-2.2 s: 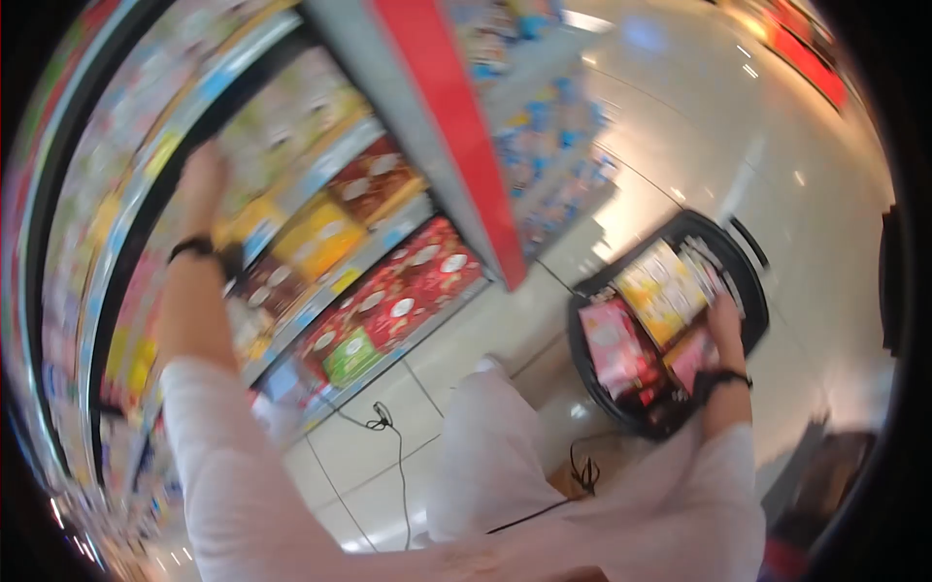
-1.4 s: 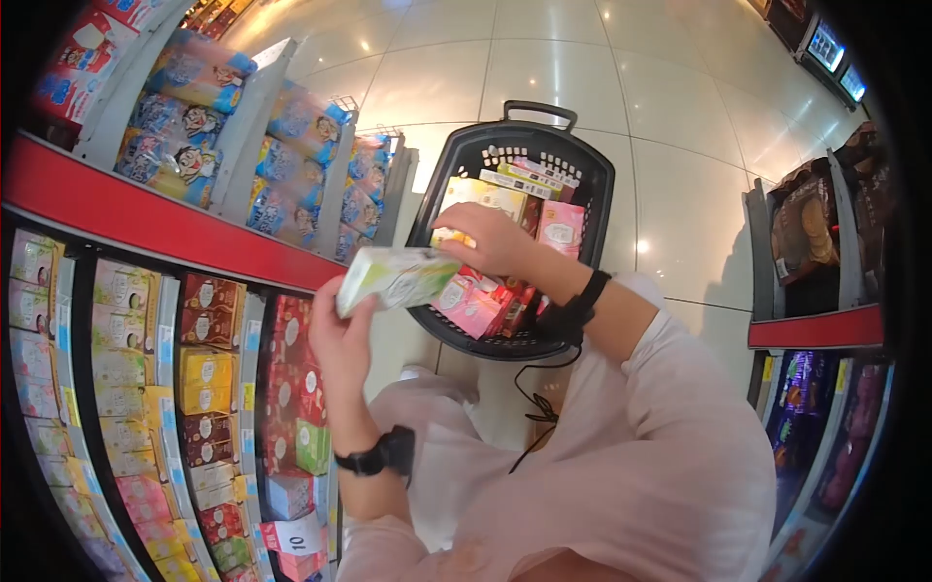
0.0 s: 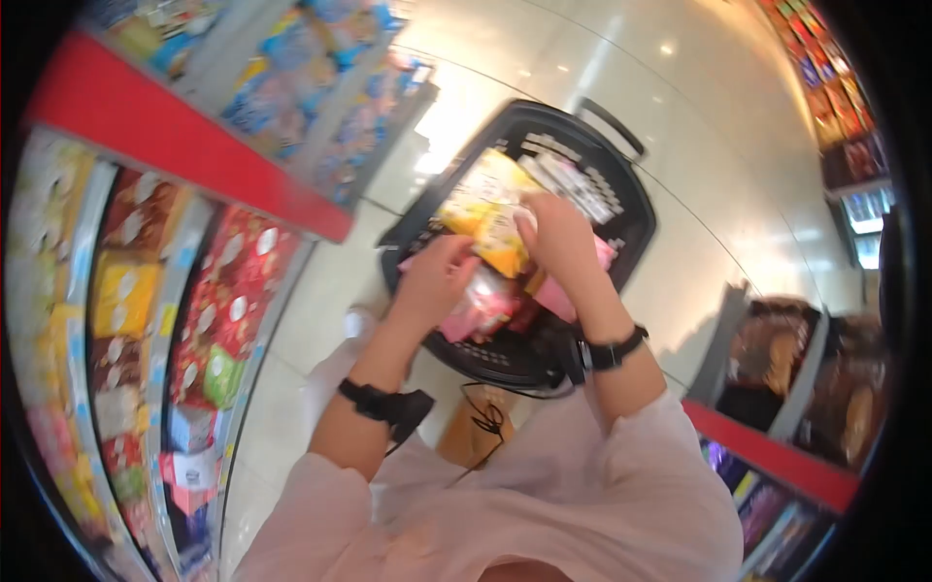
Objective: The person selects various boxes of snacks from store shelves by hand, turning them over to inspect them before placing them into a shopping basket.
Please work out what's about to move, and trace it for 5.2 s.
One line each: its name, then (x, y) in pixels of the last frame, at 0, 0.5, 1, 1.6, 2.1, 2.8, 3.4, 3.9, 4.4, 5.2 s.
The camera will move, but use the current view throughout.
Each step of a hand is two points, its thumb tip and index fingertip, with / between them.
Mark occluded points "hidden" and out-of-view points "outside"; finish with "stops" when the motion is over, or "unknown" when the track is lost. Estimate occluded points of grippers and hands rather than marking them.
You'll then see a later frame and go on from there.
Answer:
pink and green matcha Pejoy box: hidden (28, 241) (28, 241) (19, 248) (362, 246) (443, 232) (447, 223) (423, 228) (428, 227) (420, 262)
left hand: (472, 261)/(470, 240) (396, 305)/(394, 285) unknown
right hand: (525, 217)/(531, 205) (436, 332)/(421, 323) (398, 436)/(382, 438) (407, 415)/(395, 416) (509, 258)/(468, 225) (491, 252)/(494, 208) (474, 259)/(499, 191) (455, 278)/(458, 214) (451, 284)/(463, 211) (448, 305)/(430, 257)

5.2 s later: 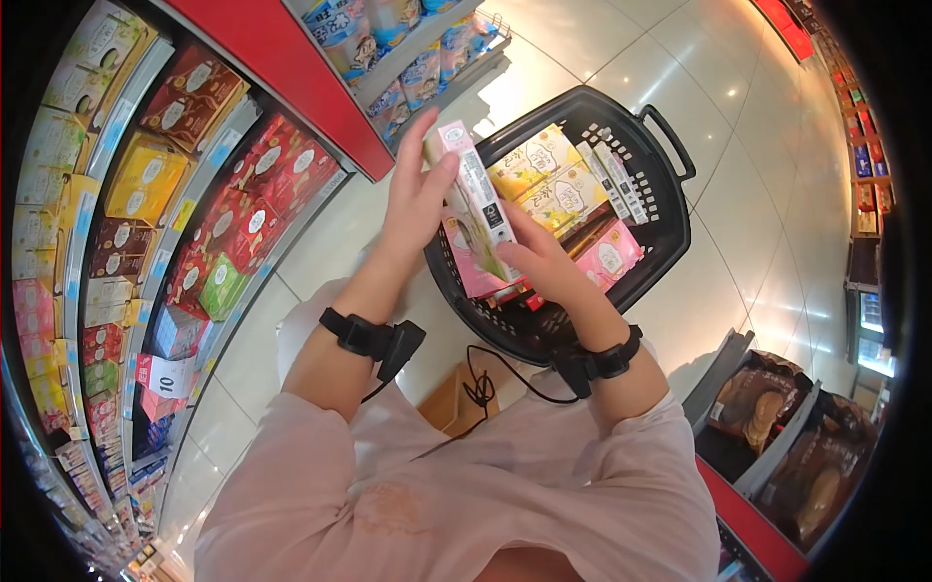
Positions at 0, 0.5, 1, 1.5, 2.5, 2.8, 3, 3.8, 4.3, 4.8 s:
pink and green matcha Pejoy box: (473, 201) (485, 181) (507, 177) (656, 164) (639, 187) stops
pink and green matcha Pejoy box: hidden hidden hidden hidden hidden hidden hidden (72, 68) (87, 50) (79, 54)
left hand: (455, 157)/(434, 112) (414, 142)/(420, 133) (448, 160)/(453, 137) (479, 201)/(476, 161) (470, 222)/(469, 194) (451, 259)/(446, 230) (401, 273)/(397, 241) (94, 219)/(80, 200) unknown
right hand: (492, 248)/(483, 200) (556, 169)/(497, 177) (567, 171)/(547, 175) (670, 188)/(684, 170) (555, 234)/(551, 226) (470, 322)/(468, 307) (467, 330)/(469, 313) (403, 375)/(393, 356) (416, 346)/(402, 332) (418, 352)/(399, 333)

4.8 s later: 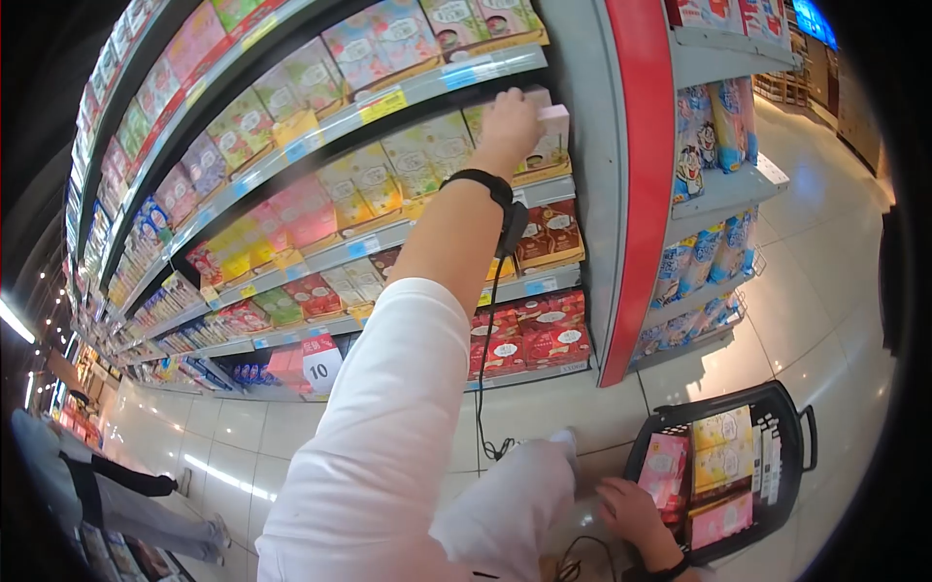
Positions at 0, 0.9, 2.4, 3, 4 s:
pink and green matcha Pejoy box: (540, 134) (590, 497) (616, 520) (621, 517) (624, 506)
left hand: (540, 129)/(529, 112) (557, 470)/(569, 473) (575, 471)/(572, 494) (573, 491)/(568, 498) (575, 494)/(570, 502)
right hand: (601, 509)/(600, 490) (563, 550)/(624, 499) (623, 542)/(639, 527) (656, 514)/(652, 508) (680, 499)/(655, 510)

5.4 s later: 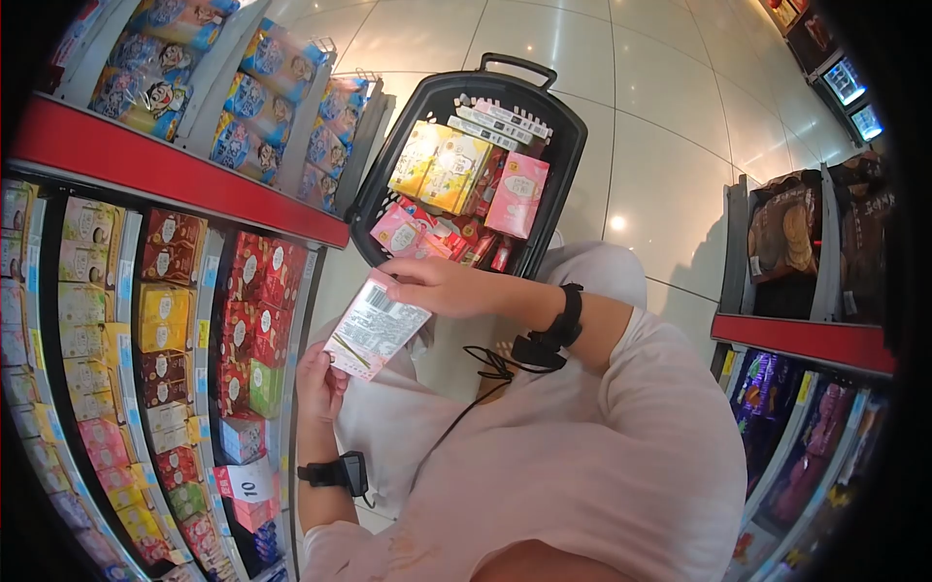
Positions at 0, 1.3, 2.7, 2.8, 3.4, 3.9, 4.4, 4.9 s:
pink and green matcha Pejoy box: (379, 324) (432, 214) (457, 222) stops
right hand: (389, 290)/(377, 287) (449, 229)/(451, 219) (454, 298)/(455, 288) (459, 305)/(460, 293) (425, 332)/(417, 323) stops

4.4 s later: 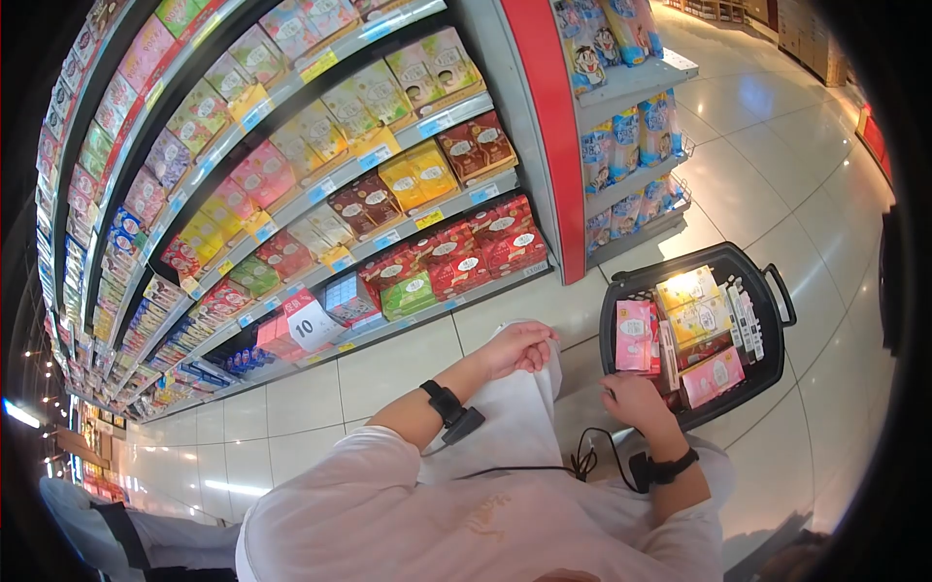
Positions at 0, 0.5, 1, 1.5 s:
left hand: (546, 332)/(555, 338) (545, 330)/(557, 338) (466, 254)/(463, 250) (424, 187)/(423, 171)
right hand: (605, 396)/(605, 383) (604, 396)/(604, 384) (600, 386)/(599, 380) (589, 375)/(589, 371)

